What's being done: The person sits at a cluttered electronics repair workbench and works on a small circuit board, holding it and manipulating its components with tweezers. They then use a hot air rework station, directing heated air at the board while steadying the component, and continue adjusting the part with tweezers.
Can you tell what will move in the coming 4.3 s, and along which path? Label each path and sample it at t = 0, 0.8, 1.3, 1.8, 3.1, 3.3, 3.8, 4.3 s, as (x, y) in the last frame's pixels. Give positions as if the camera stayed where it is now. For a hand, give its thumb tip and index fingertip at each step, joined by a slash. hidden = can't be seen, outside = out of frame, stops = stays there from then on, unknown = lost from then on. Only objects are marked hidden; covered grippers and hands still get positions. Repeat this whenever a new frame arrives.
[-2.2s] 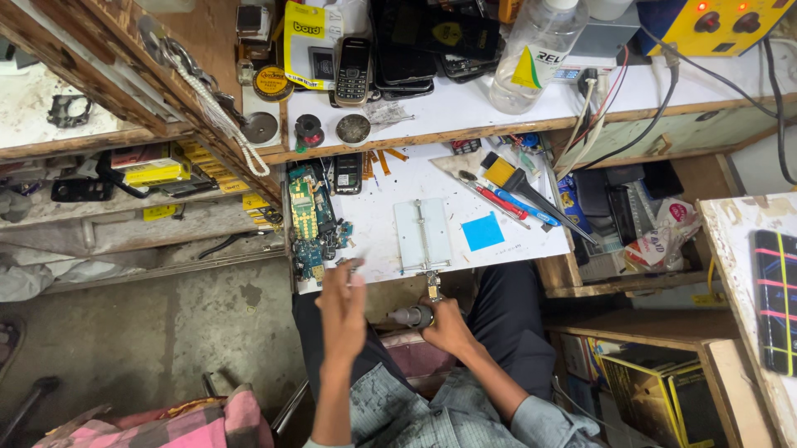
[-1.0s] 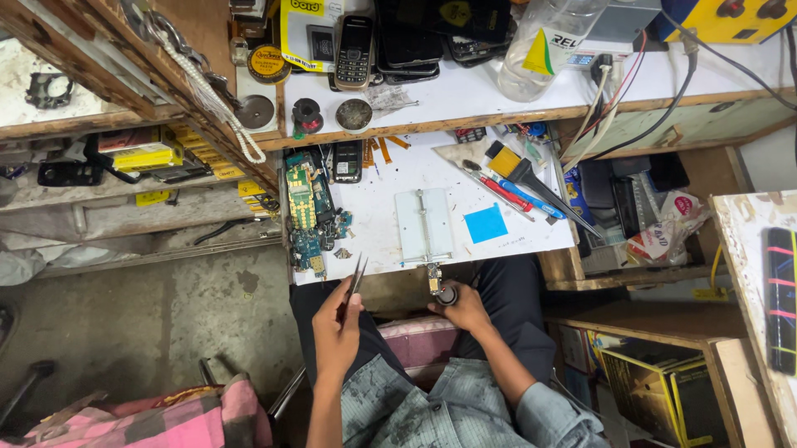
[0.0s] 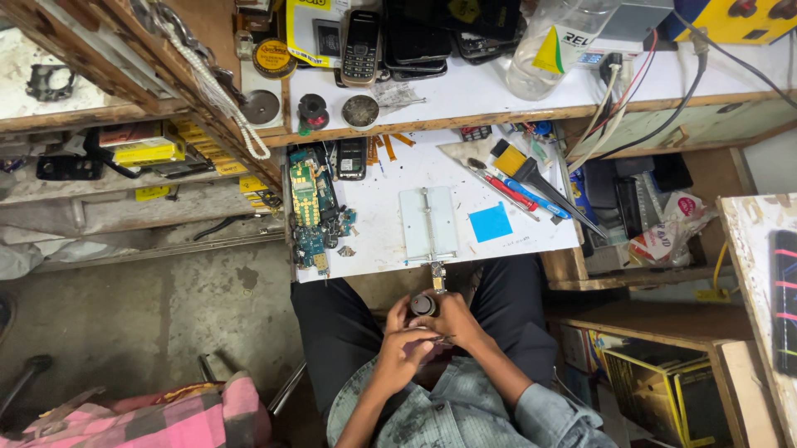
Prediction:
metal tweezers: (430, 341) (437, 322) (463, 316) (469, 302) (472, 294) (472, 297) (484, 305) (545, 292)
hot air gun handpiece: (423, 306) (408, 305) (435, 323) (449, 325) (450, 312) (450, 310) (454, 307) (453, 301)
left hand: (431, 345)/(437, 334) (420, 321)/(428, 308) (430, 339)/(435, 335) (441, 339)/(439, 341) (445, 324)/(451, 291) (445, 322)/(452, 292) (451, 314)/(454, 291) (443, 311)/(450, 286)
right hand: (410, 322)/(416, 299) (425, 324)/(419, 312) (455, 319)/(447, 305) (453, 330)/(438, 296) (448, 314)/(441, 292) (449, 312)/(443, 289) (473, 301)/(473, 301) (555, 292)/(540, 270)

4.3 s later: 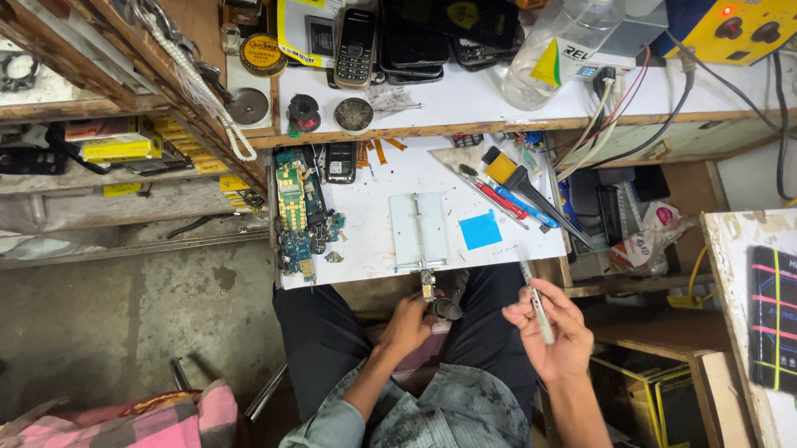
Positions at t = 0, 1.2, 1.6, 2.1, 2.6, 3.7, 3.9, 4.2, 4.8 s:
metal tweezers: (537, 304) (531, 284) (524, 286) (522, 286) (524, 286) stops
hot air gun handpiece: (442, 309) (417, 288) stops
left hand: (432, 319)/(439, 293) (423, 294)/(418, 274) (422, 293)/(416, 275) (421, 294)/(417, 273) (421, 295)/(417, 273) (422, 290)/(416, 275) (424, 288)/(420, 277) (422, 287)/(416, 285) (429, 287)/(424, 271)
right hand: (546, 304)/(532, 281) (531, 281)/(527, 278) (533, 281)/(525, 278) stops

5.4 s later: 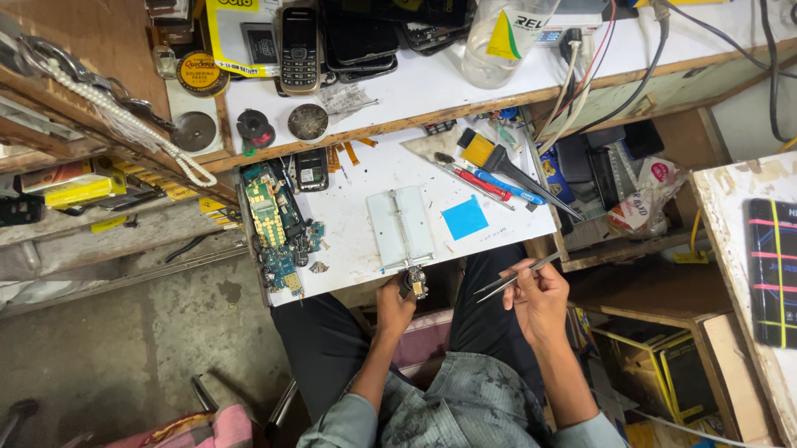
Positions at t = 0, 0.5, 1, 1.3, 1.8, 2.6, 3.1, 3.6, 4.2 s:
metal tweezers: (518, 276) (507, 272) (489, 272) (491, 270) (493, 270) (496, 271) (481, 272) (490, 272) (479, 273)
right hand: (526, 269)/(517, 267) (511, 269)/(505, 264) (498, 266)/(489, 264) (501, 265)/(489, 264) (505, 266)/(493, 264) (507, 264)/(494, 262) (489, 267)/(480, 265) (499, 264)/(491, 263) (486, 265)/(480, 264)

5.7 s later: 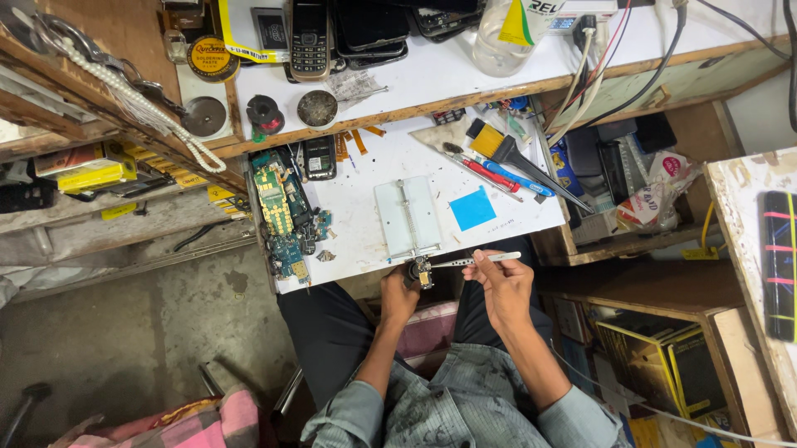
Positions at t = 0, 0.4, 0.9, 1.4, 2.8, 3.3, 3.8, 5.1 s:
metal tweezers: (476, 260) (476, 261) (475, 259) (475, 261) (475, 274) (472, 276) (476, 276) (524, 273)
left hand: (420, 277)/(413, 257) (421, 277)/(411, 277) (422, 277)/(413, 263) (420, 279)/(412, 257) (420, 274)/(413, 255) (418, 277)/(414, 256) (420, 278)/(415, 254) (429, 272)/(426, 255)
right hand: (478, 251)/(475, 250) (479, 252)/(476, 251) (480, 247)/(476, 250) (480, 249)/(477, 254) (479, 261)/(473, 262) (474, 265)/(469, 265) (479, 264)/(474, 265) (534, 260)/(529, 263)

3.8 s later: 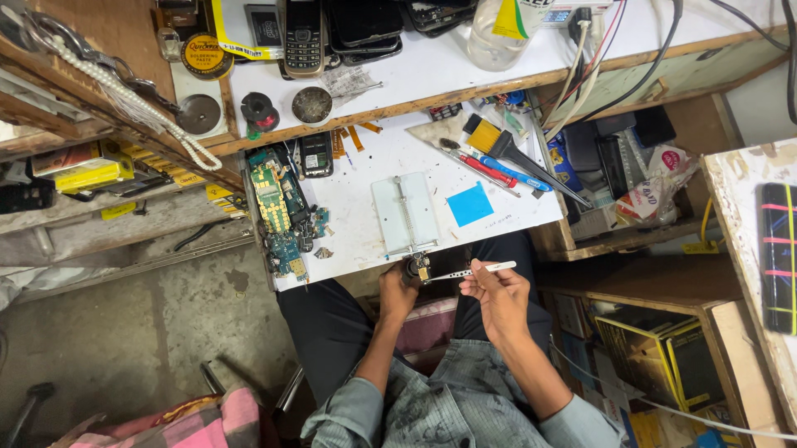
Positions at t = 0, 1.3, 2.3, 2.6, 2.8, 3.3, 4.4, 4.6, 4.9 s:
metal tweezers: (473, 271) (521, 268) (528, 267) (527, 267) (526, 267) (523, 269) (520, 269) (517, 268) (490, 262)
right hand: (475, 260)/(471, 260) (531, 255)/(526, 258) (539, 255)/(531, 260) (539, 254)/(531, 260) (539, 255)/(531, 261) (535, 256)/(528, 260) (531, 256)/(524, 259) (528, 256)/(521, 259) (499, 250)/(494, 252)

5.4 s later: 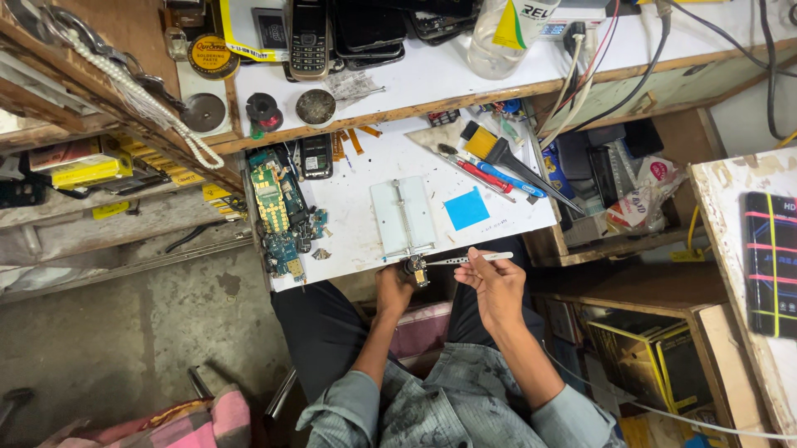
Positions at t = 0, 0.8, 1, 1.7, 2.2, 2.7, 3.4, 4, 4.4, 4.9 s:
metal tweezers: (470, 259) (466, 262) (463, 264) (469, 259) (467, 261) (463, 262) (455, 266) (469, 260) (480, 265) (496, 266)
tiny metal connector: hidden hidden hidden hidden hidden hidden hidden (425, 262) (438, 265) (453, 264)
left hand: (414, 269)/(409, 251) (414, 270)/(409, 252) (414, 269)/(408, 254) (417, 271)/(410, 258) (418, 271)/(407, 270) (419, 270)/(407, 268) (417, 271)/(409, 265) (418, 270)/(410, 258) (417, 270)/(412, 254) (427, 279)/(421, 263)
right hand: (474, 248)/(469, 249) (465, 253)/(463, 252) (461, 257)/(460, 257) (473, 246)/(469, 248) (472, 244)/(471, 253) (467, 245)/(467, 255) (459, 247)/(459, 257) (477, 244)/(475, 250) (489, 248)/(484, 251) (504, 252)/(502, 254)

